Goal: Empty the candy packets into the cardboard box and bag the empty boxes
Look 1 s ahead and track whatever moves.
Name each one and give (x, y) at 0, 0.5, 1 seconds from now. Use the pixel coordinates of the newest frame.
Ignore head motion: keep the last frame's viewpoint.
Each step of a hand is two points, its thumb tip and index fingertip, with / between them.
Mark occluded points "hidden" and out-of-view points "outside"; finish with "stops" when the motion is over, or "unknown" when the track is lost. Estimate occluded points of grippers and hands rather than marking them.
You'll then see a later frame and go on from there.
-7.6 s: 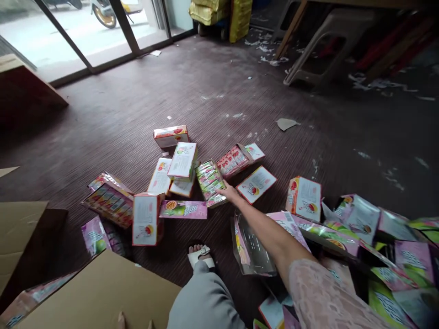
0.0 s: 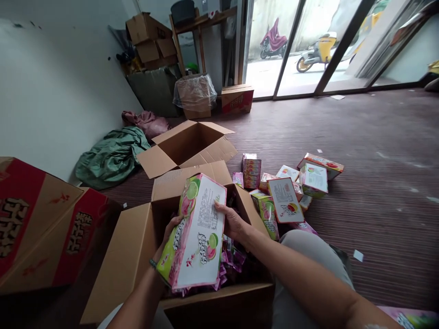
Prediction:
green and pink guava candy box with white back: (194, 232) (175, 228) (184, 213)
left hand: (184, 218)/(196, 217) (174, 221)/(165, 203) (187, 217)/(182, 215)
right hand: (213, 203)/(204, 206) (220, 201)/(233, 210) (206, 230)/(212, 232)

